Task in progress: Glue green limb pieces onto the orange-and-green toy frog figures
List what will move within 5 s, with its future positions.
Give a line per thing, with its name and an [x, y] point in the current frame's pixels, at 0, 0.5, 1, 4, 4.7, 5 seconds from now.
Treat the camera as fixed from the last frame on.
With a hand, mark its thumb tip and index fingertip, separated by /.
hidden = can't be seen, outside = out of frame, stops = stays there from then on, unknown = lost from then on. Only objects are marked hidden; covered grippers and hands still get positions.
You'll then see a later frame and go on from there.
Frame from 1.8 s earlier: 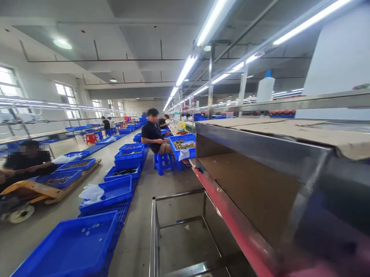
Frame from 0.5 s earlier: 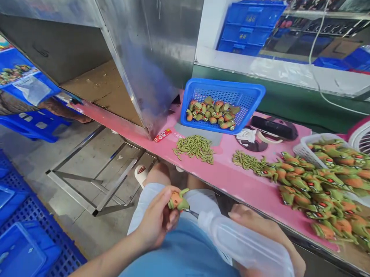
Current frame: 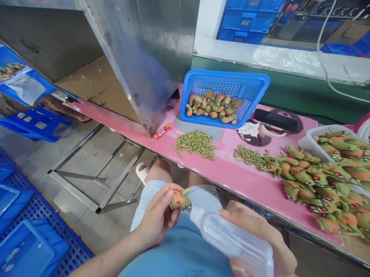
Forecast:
orange-and-green toy frog figure: [179, 200] [180, 201] [180, 201] hidden hidden [190, 178]
clear plastic glue bottle: [234, 240] [233, 240] [234, 241] [234, 157] stops
right hand: [238, 254]/[227, 212] [237, 254]/[226, 214] [237, 257]/[225, 218] [251, 142]/[253, 142] [247, 145]/[248, 144] [260, 133]/[257, 132]

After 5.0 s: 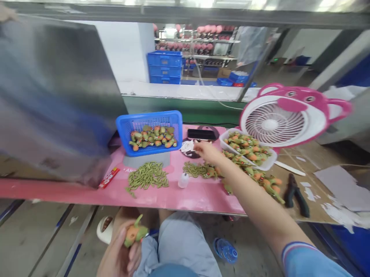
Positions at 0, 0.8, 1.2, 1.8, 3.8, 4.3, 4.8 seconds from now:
orange-and-green toy frog figure: [135, 233] [159, 232] [159, 232] [163, 238] [178, 222] [240, 175] hidden
small green limb piece: [195, 148] [160, 222] [161, 222] [161, 230] hidden hidden hidden
left hand: [129, 226]/[138, 224] [152, 217]/[161, 226] [152, 217]/[162, 233] [158, 218]/[167, 235] unknown
right hand: [195, 151]/[193, 151] [161, 221]/[162, 216] [161, 223]/[162, 218] [162, 225]/[168, 226] [194, 238]/[187, 219] [236, 167]/[237, 167] [189, 188]/[195, 175]

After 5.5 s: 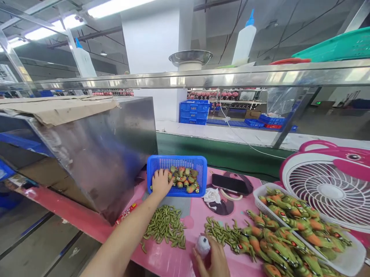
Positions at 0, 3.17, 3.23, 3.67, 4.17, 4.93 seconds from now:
clear plastic glue bottle: [202, 247] hidden outside outside hidden hidden
orange-and-green toy frog figure: [168, 177] hidden outside outside outside outside

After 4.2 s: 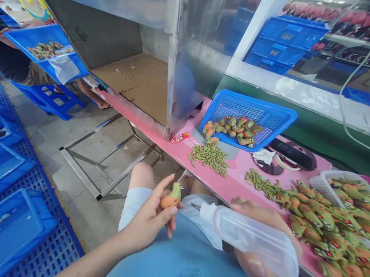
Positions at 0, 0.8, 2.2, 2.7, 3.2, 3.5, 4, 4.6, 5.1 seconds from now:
clear plastic glue bottle: [251, 237] [241, 235] [230, 230] [227, 228] [226, 203] [254, 191] [267, 195] stops
orange-and-green toy frog figure: [172, 198] [177, 199] [175, 198] [175, 198] [165, 191] [151, 183] [150, 188] [163, 195] [175, 202]
left hand: [177, 204]/[174, 176] [181, 209]/[187, 184] [179, 209]/[182, 182] [179, 208]/[182, 181] [170, 196]/[166, 177] [156, 185]/[149, 172] [154, 187]/[150, 177] [165, 199]/[166, 180] [177, 212]/[183, 186]
right hand: [253, 261]/[243, 210] [236, 254]/[232, 207] [229, 236]/[224, 210] [227, 232]/[223, 210] [225, 210]/[220, 200] [249, 194]/[260, 193] [250, 199]/[273, 202] [194, 163]/[193, 166] [191, 218]/[187, 215]

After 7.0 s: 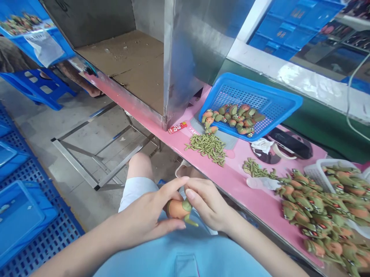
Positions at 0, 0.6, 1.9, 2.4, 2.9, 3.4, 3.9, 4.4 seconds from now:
orange-and-green toy frog figure: [179, 209] [181, 210] hidden hidden [156, 212] [166, 206] stops
left hand: [185, 224]/[189, 177] [198, 235]/[183, 215] unknown

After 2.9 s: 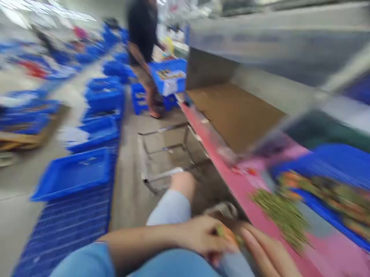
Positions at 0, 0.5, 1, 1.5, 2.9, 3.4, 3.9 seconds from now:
orange-and-green toy frog figure: [227, 235] [239, 237] [241, 238] [242, 238] [239, 238] [251, 223] [262, 208]
left hand: [232, 234]/[223, 248] [252, 248]/[233, 252] [257, 251]/[235, 251] [258, 254]/[235, 250] [255, 252]/[236, 252] [222, 184]/[231, 187] [259, 205]/[254, 219]

